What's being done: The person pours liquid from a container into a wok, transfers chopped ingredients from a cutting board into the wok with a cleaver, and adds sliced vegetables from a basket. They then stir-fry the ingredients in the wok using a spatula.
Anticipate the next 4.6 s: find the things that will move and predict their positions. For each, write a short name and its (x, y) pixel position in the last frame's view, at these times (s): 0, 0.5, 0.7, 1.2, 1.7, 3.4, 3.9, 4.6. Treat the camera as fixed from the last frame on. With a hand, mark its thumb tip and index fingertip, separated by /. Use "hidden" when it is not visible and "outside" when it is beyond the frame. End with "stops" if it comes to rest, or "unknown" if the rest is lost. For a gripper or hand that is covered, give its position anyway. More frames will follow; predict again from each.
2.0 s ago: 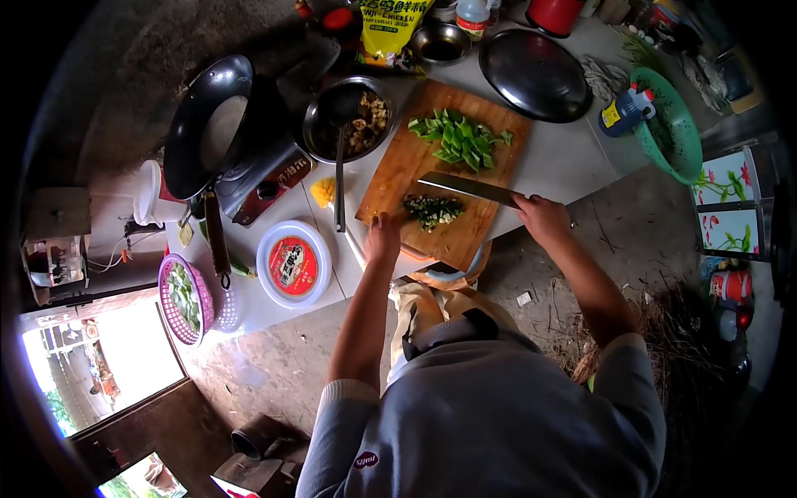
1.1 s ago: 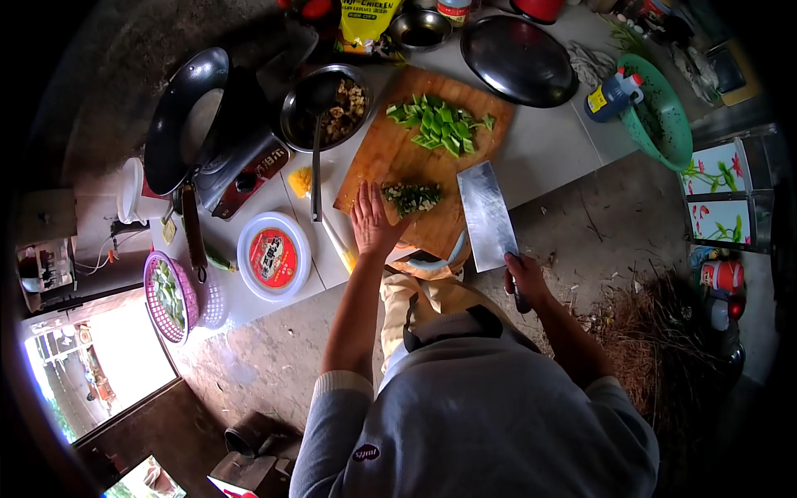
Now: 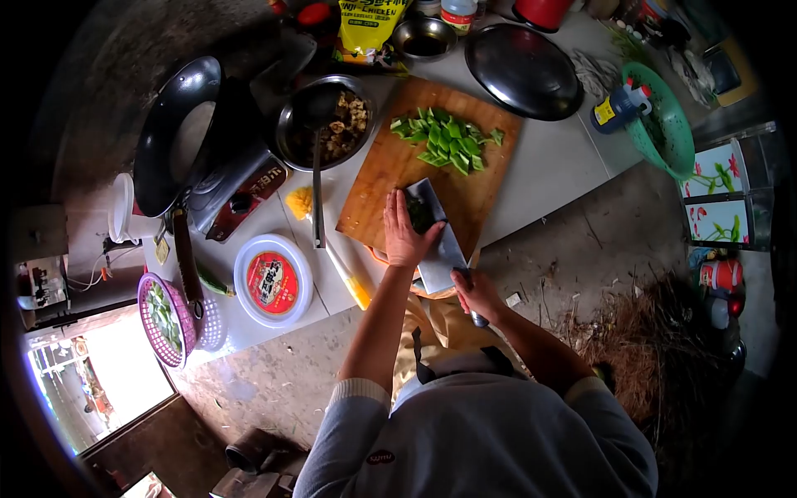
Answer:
steel cleaver: (440, 249) (431, 263) (429, 264) (344, 246) (154, 193) (386, 249) (414, 244) (409, 272)
pile of minced garlic and herbs: (420, 213) (410, 214) (404, 223) hidden hidden hidden hidden hidden
left hand: (441, 221)/(397, 187) (425, 216)/(411, 196) (423, 222)/(410, 204) (306, 175)/(294, 155) (160, 122)/(162, 110) (118, 127)/(112, 127) (47, 195)/(56, 165) (110, 329)/(108, 293)
right hand: (452, 272)/(459, 289) (439, 281)/(444, 293) (439, 289)/(446, 304) (349, 289)/(363, 307) (150, 212)/(166, 234) (399, 321)/(404, 337) (445, 292)/(439, 274) (324, 273)/(317, 249)

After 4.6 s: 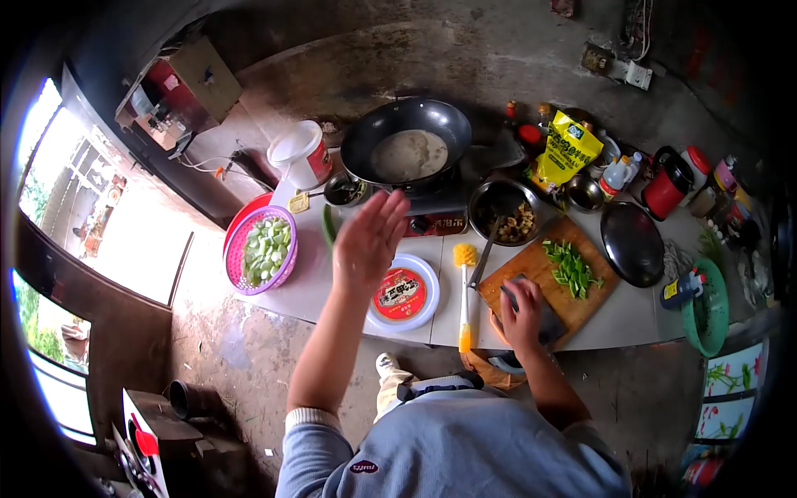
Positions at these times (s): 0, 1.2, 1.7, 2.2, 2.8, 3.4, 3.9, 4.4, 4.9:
long metal ladle spatula: (489, 244) (372, 167) (362, 151) (395, 137) (404, 141) (397, 140) (383, 153) (367, 156) (375, 143)
left hand: (351, 208)/(380, 189) (245, 267)/(248, 268) (235, 277)/(237, 277) (241, 281)/(242, 281) (246, 289)/(255, 294) (245, 284)/(256, 286) (248, 279)/(257, 281) (253, 286)/(259, 284) (252, 286)/(260, 283)
right hand: (504, 296)/(511, 279) (374, 164)/(380, 166) (363, 151)/(368, 151) (395, 145)/(401, 146) (404, 144)/(411, 146) (397, 146)/(402, 147) (383, 140)/(391, 140) (373, 139)/(381, 140) (377, 144)/(385, 143)

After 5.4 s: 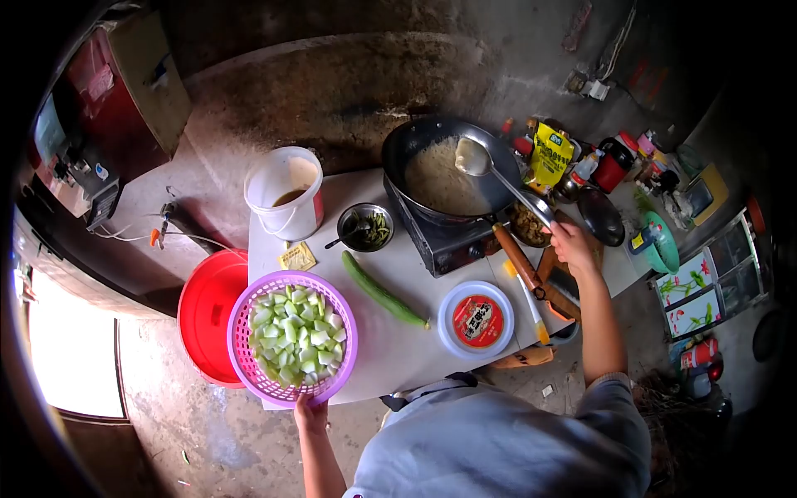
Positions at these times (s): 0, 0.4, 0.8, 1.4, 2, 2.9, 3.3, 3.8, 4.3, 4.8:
long metal ladle spatula: (503, 182) (511, 188) (509, 198) (520, 207) (530, 199) (535, 212) (540, 204) (542, 199) (505, 176) (504, 181)
purple plastic colander basket: (293, 339) (302, 341) (324, 339) (377, 150) (415, 130) (460, 113) (471, 105) (496, 83) (462, 84) (283, 313)
heap of sliced green gourd: (296, 335) (302, 340) (311, 340) (355, 162) (399, 151) (437, 156) (451, 158) (451, 184) stops
left hand: (307, 391)/(302, 376) (311, 397)/(295, 379) (316, 403)/(302, 380) (319, 154)/(314, 162) (387, 98)/(386, 93) (455, 66)/(451, 56) (456, 61)/(455, 45) (459, 71)/(480, 40) (424, 94)/(420, 63) (285, 367)/(268, 364)
right hand: (549, 218)/(541, 225) (558, 238)/(550, 244) (560, 240)/(555, 245) (570, 244)/(567, 247) (576, 236)/(575, 237) (582, 241)/(584, 231) (589, 241)/(591, 229) (589, 237)/(591, 226) (549, 210)/(547, 200) (487, 321)/(484, 314)

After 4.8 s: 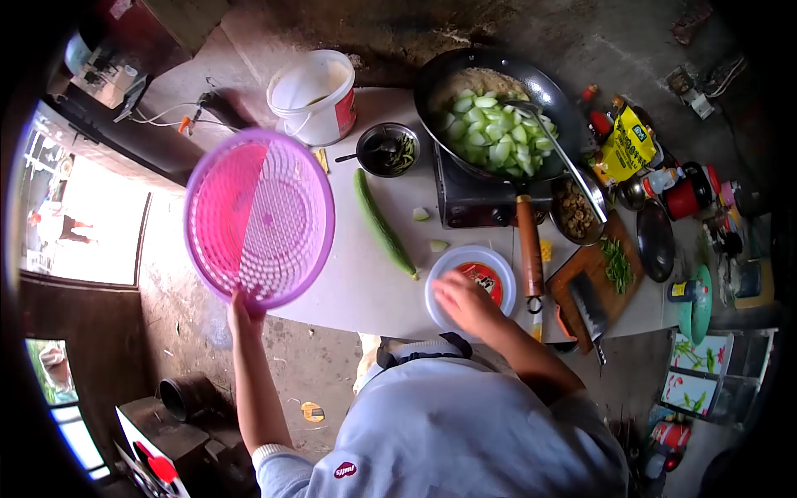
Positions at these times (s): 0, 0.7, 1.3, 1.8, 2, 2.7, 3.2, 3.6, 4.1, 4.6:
long metal ladle spatula: (557, 148) (557, 148) (557, 148) (557, 148) (557, 148) (561, 145) (592, 145) (540, 129) (561, 122) (534, 137)
purple plastic colander basket: (259, 218) (274, 234) stops
small pale green gourd slice: (438, 245) (421, 206) hidden hidden hidden hidden hidden hidden hidden hidden
left hand: (240, 271)/(233, 264) (220, 255)/(208, 247) (256, 261)/(244, 241) (258, 265)/(251, 247) (263, 261)/(257, 244) (327, 277)/(324, 261) (534, 248)/(532, 252) (543, 247)/(533, 249) stops
right hand: (447, 308)/(446, 298) (418, 206)/(414, 200) (420, 212)/(423, 204) (408, 227)/(411, 218) (406, 228)/(414, 213) (593, 185)/(594, 176) (640, 140)/(640, 145) (566, 143)/(575, 154) (635, 156)/(644, 154) (590, 156)/(595, 153)

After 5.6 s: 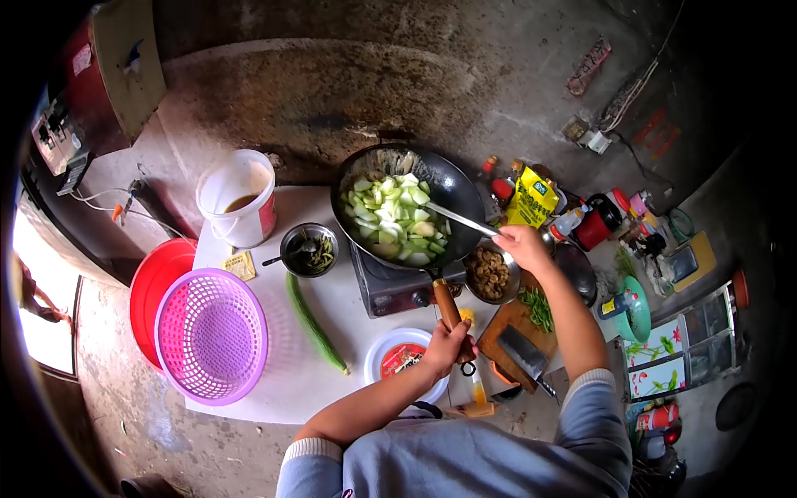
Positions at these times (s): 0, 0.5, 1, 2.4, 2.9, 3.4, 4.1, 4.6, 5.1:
long metal ladle spatula: (457, 218) (476, 236) (488, 199) (456, 239) (430, 170) (433, 174) (482, 226) (486, 206) (445, 225)
right hand: (495, 235)/(497, 235) (553, 245)/(559, 237) (534, 222)/(543, 222) (517, 245)/(515, 240) (462, 188)/(457, 181) (465, 189)/(464, 191) (559, 250)/(552, 240) (541, 234)/(539, 230) (468, 235)/(464, 239)

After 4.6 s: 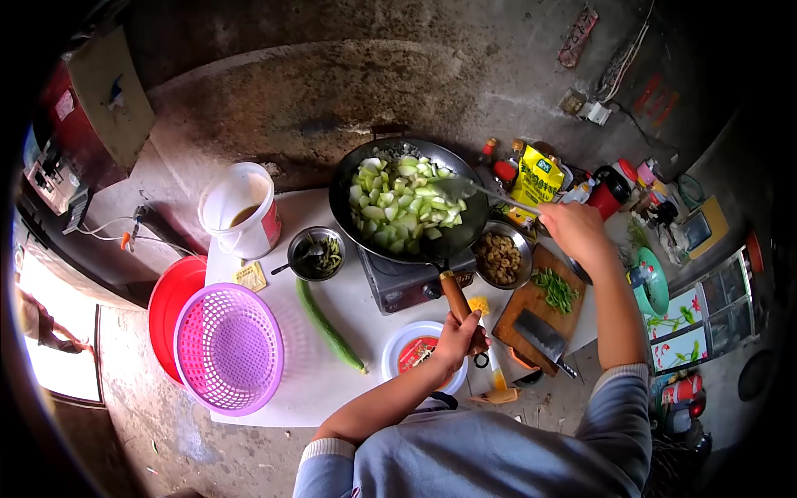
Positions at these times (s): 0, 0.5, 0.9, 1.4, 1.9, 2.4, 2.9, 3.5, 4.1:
long metal ladle spatula: (486, 192) (448, 214) (452, 218) (484, 239) (433, 190) (424, 187) (431, 190) (457, 215) (475, 211)
right hand: (543, 216)/(541, 212) (471, 223)/(468, 228) (492, 237)/(490, 228) (562, 248)/(557, 237) (494, 206)/(485, 199) (474, 185)/(467, 180) (486, 184)/(480, 184) (513, 225)/(505, 216) (531, 220)/(529, 217)

